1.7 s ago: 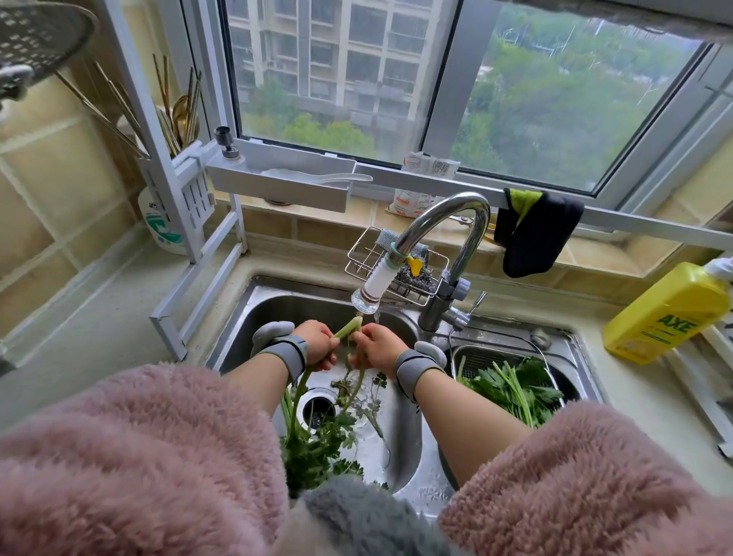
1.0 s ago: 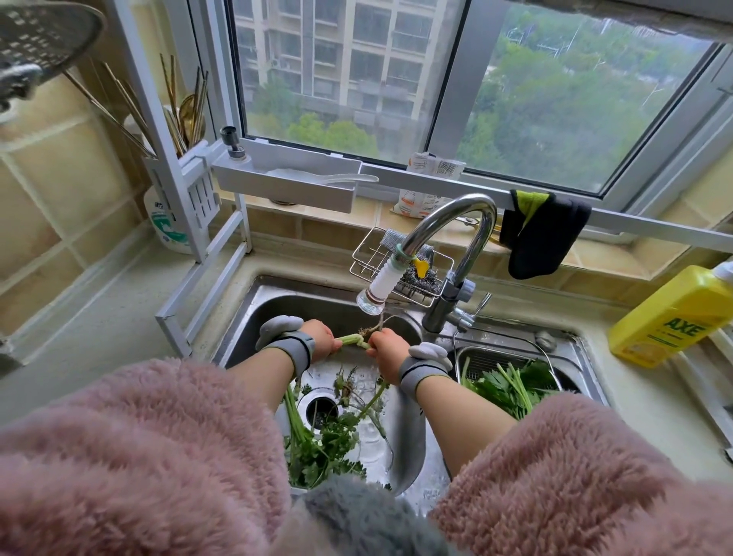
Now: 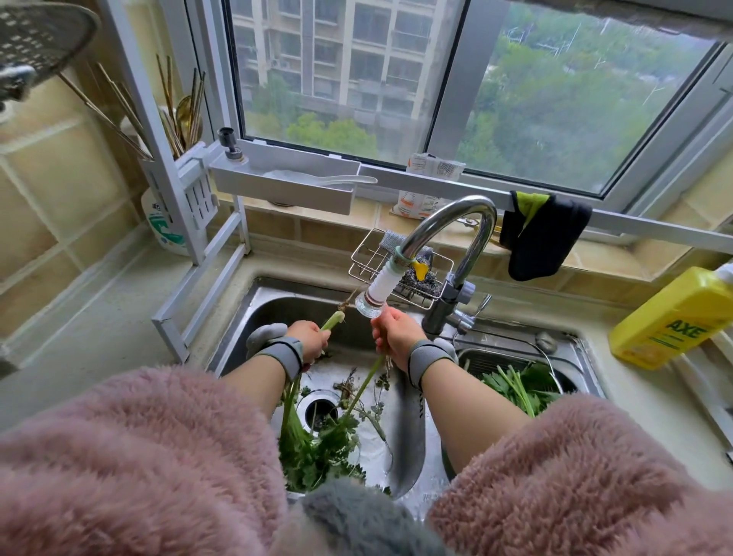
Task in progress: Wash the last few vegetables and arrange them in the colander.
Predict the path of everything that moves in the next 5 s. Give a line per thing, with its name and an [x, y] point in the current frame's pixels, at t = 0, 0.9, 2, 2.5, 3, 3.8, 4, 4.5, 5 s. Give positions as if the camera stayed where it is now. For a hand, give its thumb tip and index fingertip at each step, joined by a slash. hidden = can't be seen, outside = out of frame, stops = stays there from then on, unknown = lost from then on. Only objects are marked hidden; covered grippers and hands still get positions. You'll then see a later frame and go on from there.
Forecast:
leafy celery plant: [293, 390] [317, 379] [336, 372] [335, 372] [325, 349] [322, 365] [319, 368] [324, 375] [328, 379]
single celery stalk: [365, 384] [380, 380] [375, 371] [374, 371] [373, 356] [387, 362] [391, 362] [394, 370] [395, 384]
left hand: [326, 332]/[324, 347] [339, 328]/[339, 332] [356, 317]/[360, 324] [360, 320]/[359, 319] [333, 293]/[334, 297] [353, 306]/[350, 298] [351, 309]/[354, 302] [362, 326]/[361, 332] [356, 329]/[359, 327]
right hand: [378, 306]/[371, 324] [371, 327]/[366, 323] [364, 323]/[363, 336] [364, 328]/[359, 331] [363, 339]/[359, 346] [363, 335]/[359, 340] [365, 333]/[367, 334] [361, 325]/[356, 329] [377, 326]/[369, 338]

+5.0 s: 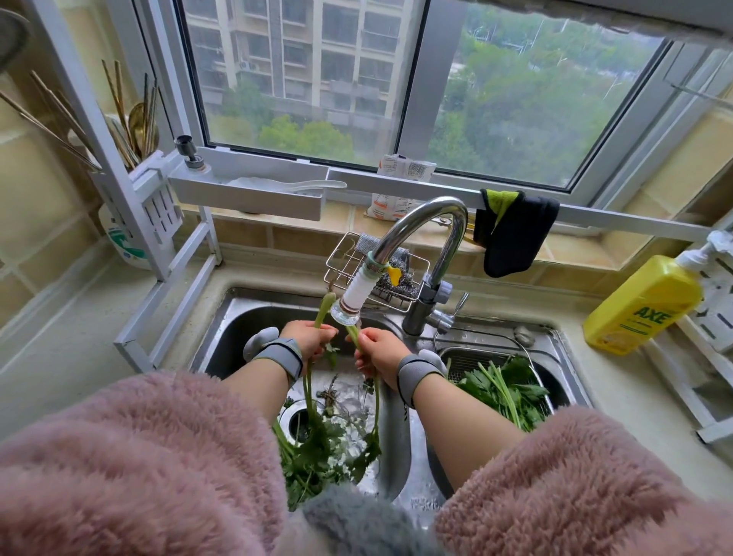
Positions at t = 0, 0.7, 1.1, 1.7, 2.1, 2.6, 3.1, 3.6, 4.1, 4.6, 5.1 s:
leafy celery plant: [308, 390] [305, 370] [270, 336] [262, 338] [266, 338] [264, 339] [266, 340] [267, 342] [264, 341] [262, 342] [266, 347]
single celery stalk: [377, 390] [360, 349] [338, 312] [337, 286] [335, 290] [333, 290] [332, 292] [331, 295] [327, 303] stops
left hand: [334, 337]/[337, 334] [329, 300]/[327, 304] [271, 258]/[270, 263] [264, 261]/[262, 264] [267, 263]/[265, 265] [265, 263]/[263, 266] [267, 263]/[265, 266] [270, 264]/[268, 266] [268, 262]/[266, 264] [267, 263]/[266, 266] [274, 267]/[274, 269]
right hand: [355, 333]/[348, 345] [346, 330]/[340, 348] [352, 347]/[349, 357] [341, 317]/[340, 324] [354, 334]/[349, 340] [345, 342]/[351, 342] [351, 329]/[355, 345] [354, 333]/[349, 339] [364, 326]/[357, 346] [358, 351]/[350, 348] [366, 338]/[361, 355]

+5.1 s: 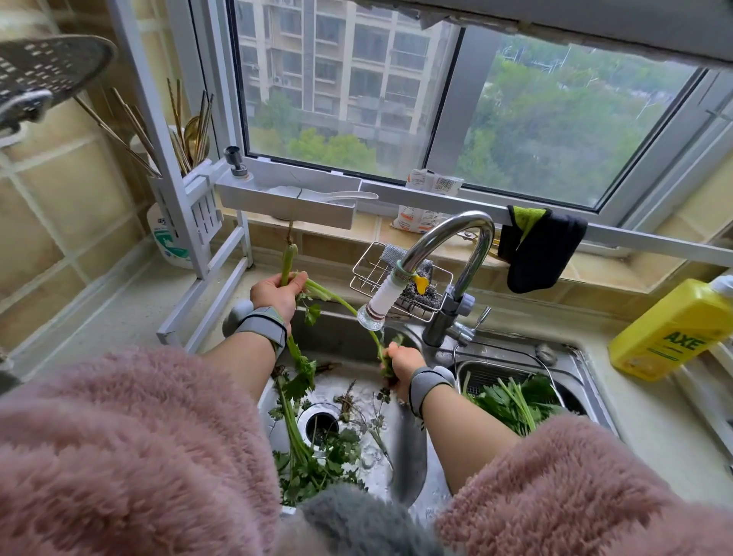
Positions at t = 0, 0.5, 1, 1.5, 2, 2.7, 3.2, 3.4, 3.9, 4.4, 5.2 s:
leafy celery plant: [293, 346] [298, 376] [298, 381] [312, 384] [319, 391] [332, 406] [382, 410] [404, 405] [396, 406] [394, 396] [357, 391]
single celery stalk: [355, 312] [365, 376] [388, 376] [481, 346] [496, 416] hidden hidden hidden hidden hidden hidden
left hand: [306, 271]/[305, 273] [350, 319]/[345, 324] [337, 320]/[337, 325] [346, 329]/[351, 340] [351, 337]/[356, 351] [369, 373]/[368, 379] [359, 357]/[355, 353] [354, 352]/[351, 357] [347, 337]/[348, 347] [383, 329]/[387, 332] [380, 355]/[380, 355]
right hand: [387, 344]/[383, 361] [362, 342]/[358, 338] [371, 343]/[370, 346] [470, 324]/[472, 328] [490, 381]/[493, 378] [365, 341]/[364, 347] [376, 344]/[379, 351] [382, 345]/[385, 357] [393, 339]/[394, 357] [398, 336]/[390, 349] [379, 326]/[374, 329]

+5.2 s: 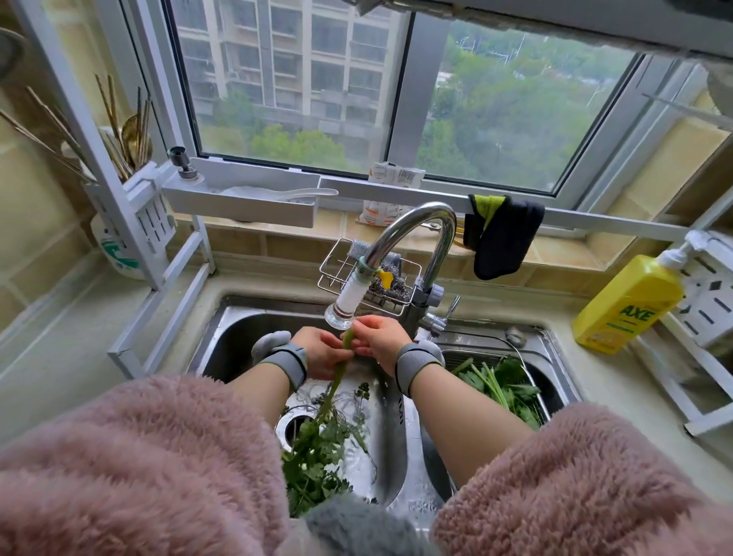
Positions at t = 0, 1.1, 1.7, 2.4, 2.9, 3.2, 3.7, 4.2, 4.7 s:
leafy celery plant: [331, 392] [293, 407] [290, 401] [311, 385] [308, 354] [300, 357] [278, 349] [281, 359] [284, 360]
single celery stalk: hidden [353, 393] [379, 411] [356, 395] [360, 374] [361, 373] [352, 327] [359, 316] [359, 315]
left hand: [353, 354]/[352, 354] [307, 355]/[308, 363] [299, 353]/[302, 357] [328, 328]/[332, 328] [304, 293]/[303, 296] [305, 294]/[307, 301] [271, 282]/[273, 287] [278, 298]/[276, 299] [280, 299]/[278, 300]
right hand: [349, 324]/[345, 328] [352, 345]/[351, 353] [347, 328]/[345, 345] [334, 336]/[335, 334] [343, 338]/[341, 348] [338, 337]/[337, 353] [359, 346]/[356, 357] [356, 332]/[349, 337] [359, 339]/[348, 338]

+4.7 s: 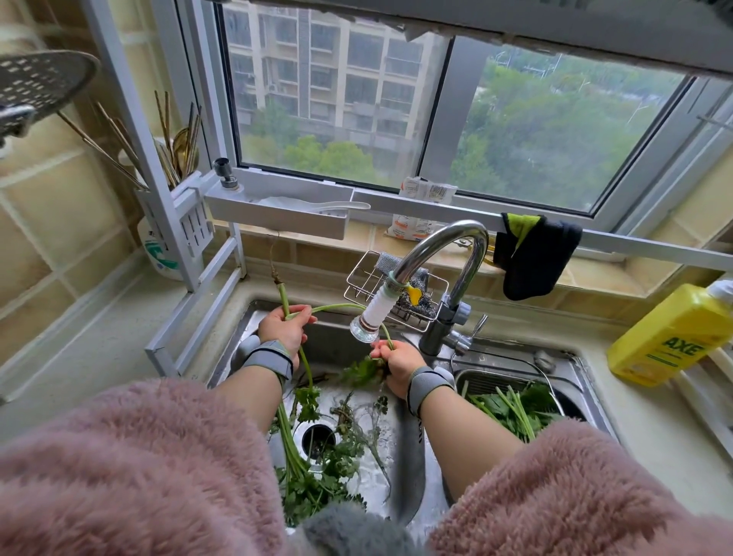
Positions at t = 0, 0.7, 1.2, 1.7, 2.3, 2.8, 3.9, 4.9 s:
leafy celery plant: [307, 369] [304, 365] [306, 367] [306, 365] [318, 383] [337, 396] [353, 409] [299, 403]
single celery stalk: [384, 329] [362, 307] [360, 312] [359, 315] [387, 346] [412, 374] [520, 421] hidden
left hand: [307, 307]/[305, 309] [303, 306]/[301, 307] [307, 307]/[305, 309] [306, 307]/[305, 308] [332, 333]/[335, 330] [355, 343]/[359, 340] [369, 355]/[373, 361] [343, 376]/[347, 389]
right hand: [382, 353]/[371, 351] [360, 355]/[355, 350] [363, 348]/[367, 349] [380, 331]/[378, 353] [397, 354]/[397, 359] [439, 379]/[442, 380] [521, 442]/[544, 449] [367, 367]/[371, 339]

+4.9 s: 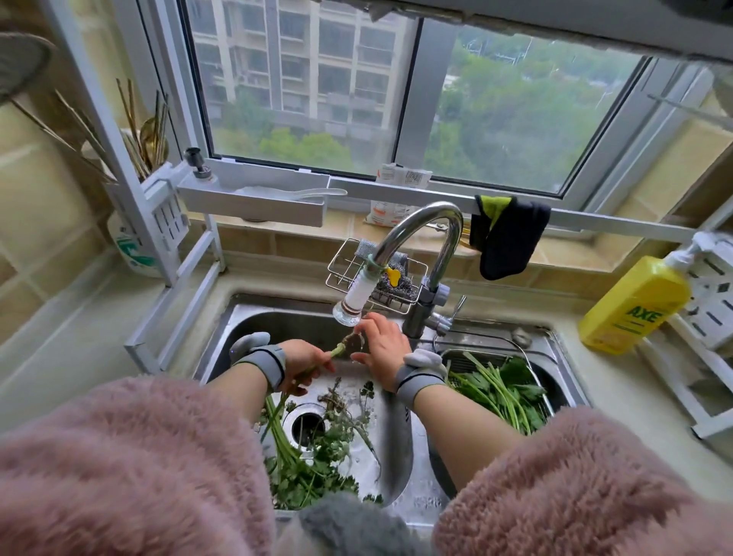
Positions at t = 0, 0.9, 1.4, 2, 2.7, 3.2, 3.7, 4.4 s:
leafy celery plant: [286, 390] [287, 393] [293, 394] [280, 397] [288, 396] [310, 394] [327, 389] [317, 388]
left hand: [329, 361]/[333, 373] [339, 353]/[338, 373] [340, 355]/[338, 372] [330, 349]/[319, 354] [337, 337]/[334, 352] [342, 353]/[339, 363] [354, 346]/[352, 350] [348, 342]/[350, 346]
right hand: [352, 351]/[354, 324] [357, 349]/[357, 354] [376, 354]/[373, 348] [380, 352]/[375, 356] [373, 342]/[376, 341] [353, 327]/[345, 327] [351, 322]/[351, 335] [353, 328]/[350, 327]

